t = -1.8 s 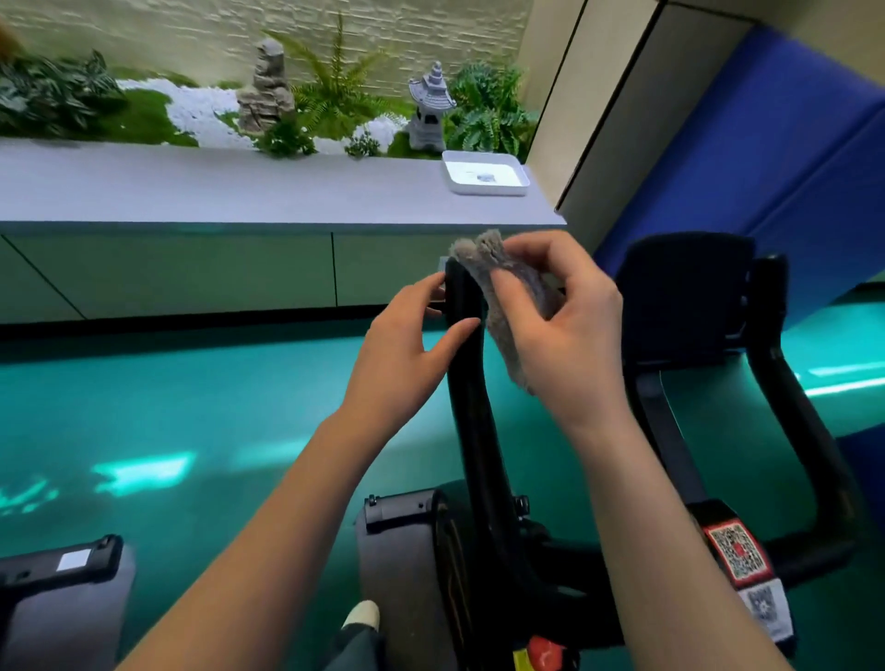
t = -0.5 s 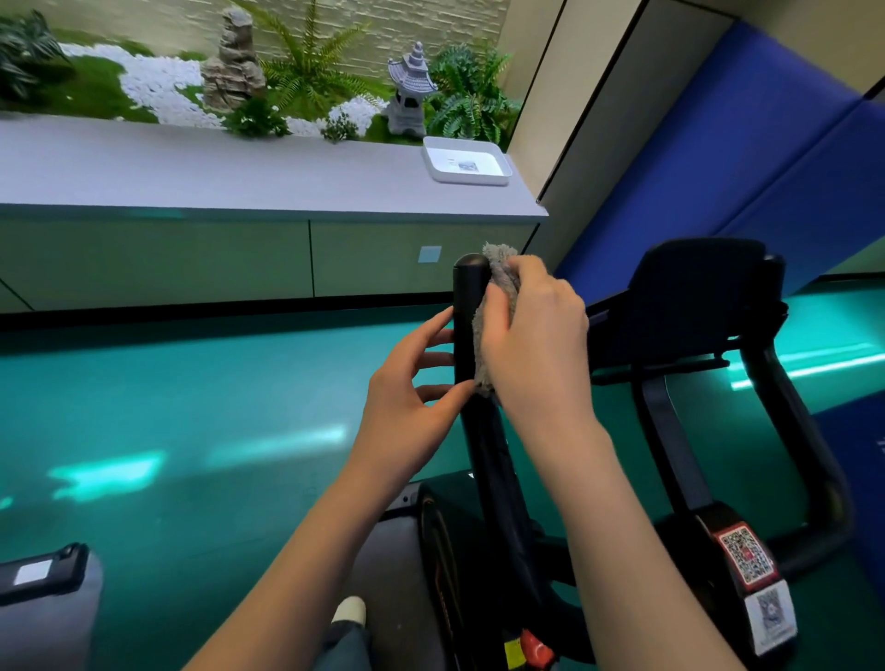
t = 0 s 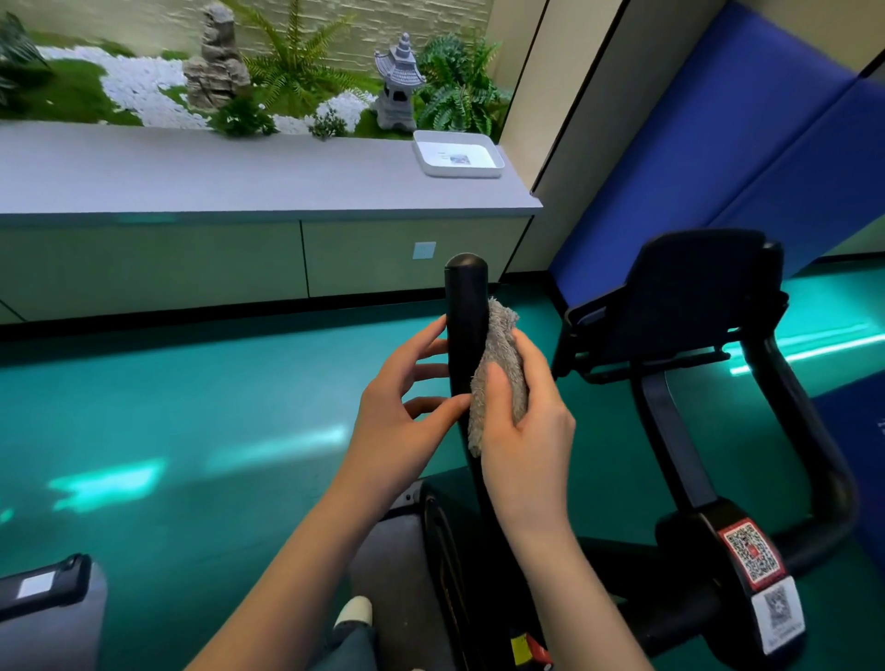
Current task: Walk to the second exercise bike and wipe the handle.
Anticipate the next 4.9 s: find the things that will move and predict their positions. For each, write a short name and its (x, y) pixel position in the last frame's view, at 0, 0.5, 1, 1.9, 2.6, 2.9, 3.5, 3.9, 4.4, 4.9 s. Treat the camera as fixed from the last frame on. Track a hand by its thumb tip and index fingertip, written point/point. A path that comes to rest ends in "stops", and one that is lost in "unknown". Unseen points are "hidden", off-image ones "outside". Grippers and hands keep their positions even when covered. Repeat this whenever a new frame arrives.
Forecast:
gray cleaning cloth: (495, 360) (493, 375) (499, 343) (461, 287) (438, 393) (484, 427) (525, 422) (531, 436) (555, 504) (545, 467)
left hand: (465, 396)/(448, 318) (463, 396)/(450, 320) (464, 392)/(455, 323) (476, 392)/(453, 336) (481, 463)/(463, 416) (491, 475)/(470, 421) (490, 479)/(468, 411) (495, 481)/(470, 410) (495, 498)/(463, 421) (506, 524)/(472, 442)
right hand: (491, 366)/(503, 325) (496, 362)/(483, 332) (499, 342)/(499, 309) (433, 281)/(428, 265) (432, 398)/(411, 388) (462, 423)/(452, 403) (517, 401)/(517, 391) (514, 411)/(514, 398) (522, 467)/(512, 451) (520, 465)/(511, 445)

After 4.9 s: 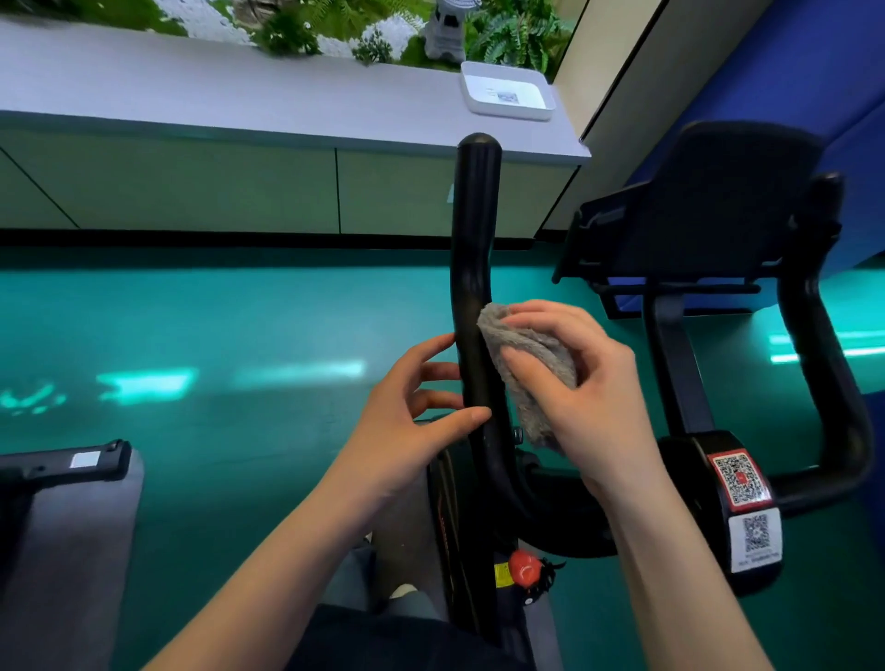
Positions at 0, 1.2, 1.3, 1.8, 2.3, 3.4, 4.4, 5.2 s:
gray cleaning cloth: (531, 357) (441, 353) (447, 370) (518, 467) (592, 434) (558, 465) (587, 485) (687, 533)
left hand: (485, 412)/(464, 335) (511, 459)/(473, 417) (515, 470)/(470, 425) (529, 511)/(490, 458) (520, 515)/(480, 451) (513, 509)/(478, 432) (514, 497)/(468, 406) (509, 477)/(516, 435)
right hand: (506, 355)/(499, 332) (430, 367)/(412, 374) (439, 375)/(417, 381) (499, 481)/(471, 480) (571, 414)/(569, 407) (517, 462)/(519, 461) (562, 484)/(562, 481) (665, 523)/(678, 500)

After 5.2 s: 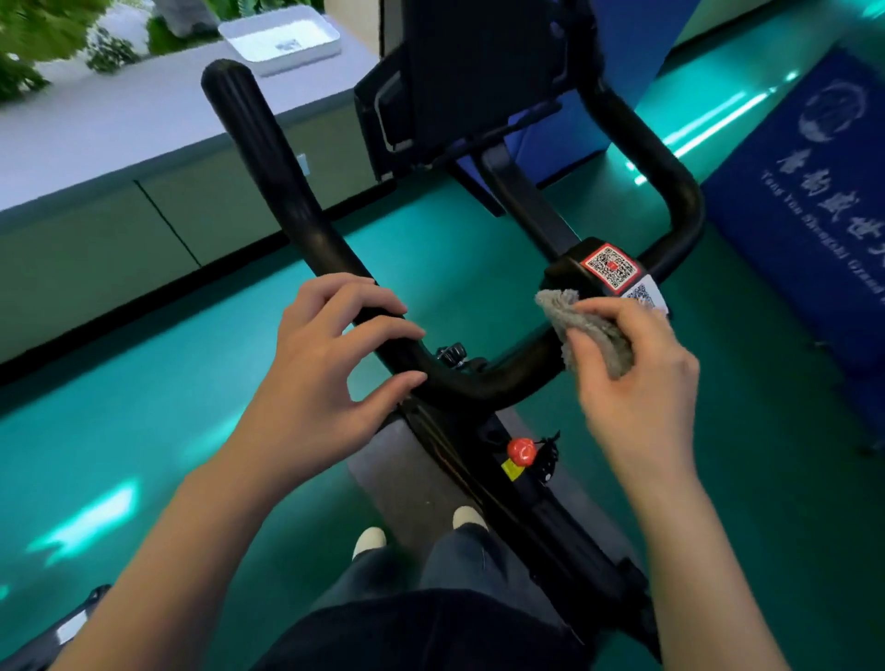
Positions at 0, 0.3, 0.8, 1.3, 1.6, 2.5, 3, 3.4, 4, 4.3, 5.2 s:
gray cleaning cloth: (586, 329) (525, 369) (601, 353) (552, 413) (524, 423) (483, 425) (416, 427) (464, 444) (340, 418) (373, 435) (602, 327)
left hand: (425, 370)/(417, 333) (422, 371)/(418, 335) (425, 372)/(420, 334) (427, 374)/(421, 336) (429, 372)/(420, 335) (376, 377)/(398, 306) (374, 368)/(393, 309) (375, 364)/(392, 307) (374, 360)/(391, 306) (375, 361)/(392, 308) (438, 397)/(438, 354)
right hand: (569, 332)/(567, 307) (506, 374)/(506, 350) (597, 366)/(609, 348) (560, 390)/(586, 384) (540, 409)/(567, 402) (478, 406)/(496, 394) (412, 417)/(425, 407) (504, 423)/(522, 422) (366, 385)/(384, 387) (395, 407)/(410, 406) (591, 314)/(603, 302)

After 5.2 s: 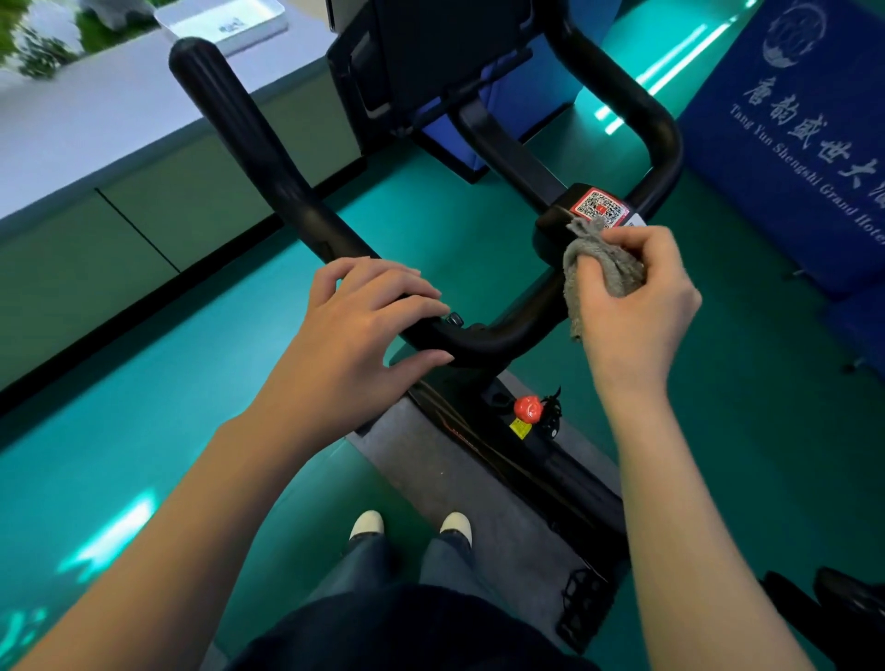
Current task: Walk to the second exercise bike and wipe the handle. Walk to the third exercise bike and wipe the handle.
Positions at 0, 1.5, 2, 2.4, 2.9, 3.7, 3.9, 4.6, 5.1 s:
gray cleaning cloth: (599, 267) outside outside outside outside hidden hidden hidden hidden
left hand: (453, 352)/(445, 313) outside outside outside outside unknown
right hand: (587, 256)/(597, 242) outside outside outside outside unknown

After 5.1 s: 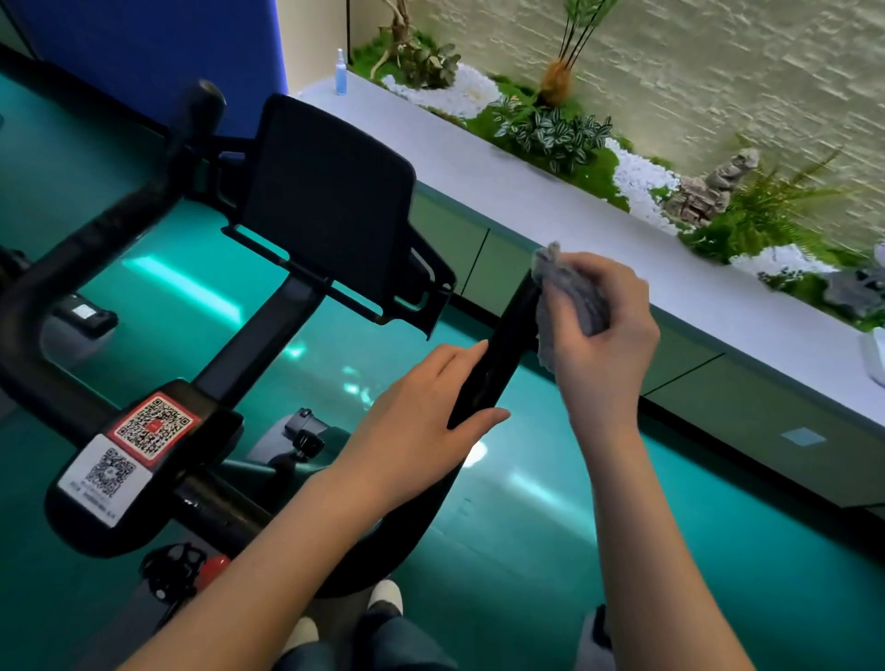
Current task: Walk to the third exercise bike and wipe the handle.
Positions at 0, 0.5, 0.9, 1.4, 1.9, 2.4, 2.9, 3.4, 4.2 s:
gray cleaning cloth: (567, 297) (544, 280) (569, 297) (540, 377) (550, 398) (518, 404) (475, 466) (457, 489) (508, 285)
left hand: (509, 406)/(492, 337) (508, 407)/(491, 342) (509, 406)/(492, 341) (510, 405)/(489, 340) (499, 425)/(480, 361) (473, 478)/(459, 406) (429, 536)/(423, 451) (420, 560)/(423, 462) (452, 460)/(452, 406)
right hand: (547, 287)/(555, 262) (517, 285)/(509, 273) (560, 259)/(557, 251) (546, 329)/(537, 331) (550, 366)/(559, 361) (513, 389)/(518, 373) (464, 453)/(463, 435) (443, 475)/(444, 458) (473, 289)/(491, 269)

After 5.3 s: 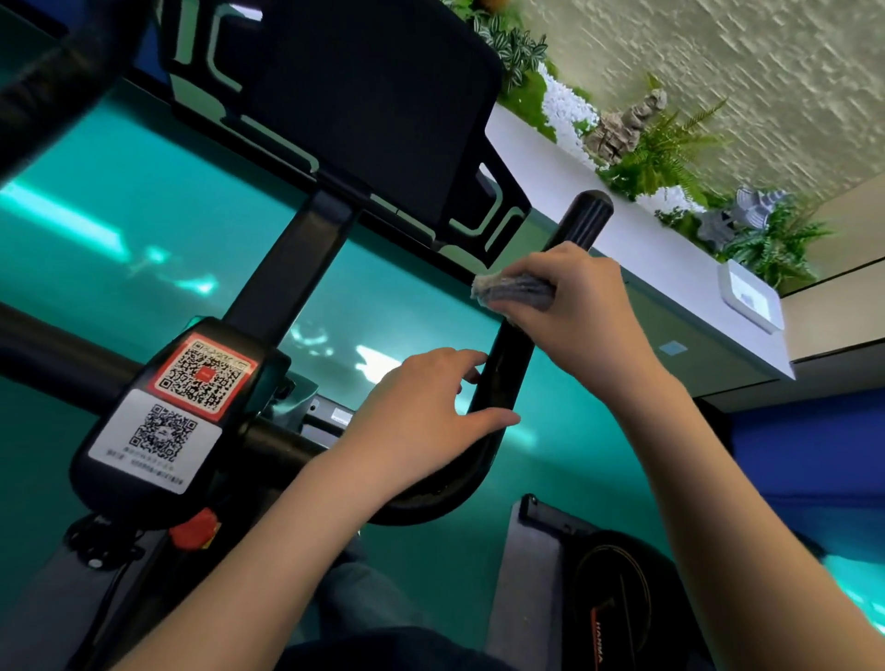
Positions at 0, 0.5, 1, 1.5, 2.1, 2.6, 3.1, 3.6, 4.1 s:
gray cleaning cloth: (514, 291) (488, 355) (537, 370) (532, 416) (515, 394) (472, 487) (525, 465) (493, 484) (482, 392)
left hand: (521, 412)/(494, 353) (510, 442)/(487, 388) (504, 464)/(494, 397) (496, 464)/(495, 391) (513, 472)/(527, 407) (493, 463)/(497, 391) (485, 500)/(469, 421) (453, 507)/(449, 463) (455, 499)/(455, 459)
right hand: (493, 294)/(498, 280) (462, 361)/(465, 344) (518, 376)/(536, 353) (517, 402)/(532, 393) (526, 366)/(530, 367) (481, 433)/(485, 427) (529, 441)/(543, 433) (464, 471)/(475, 457) (454, 400)/(456, 389)

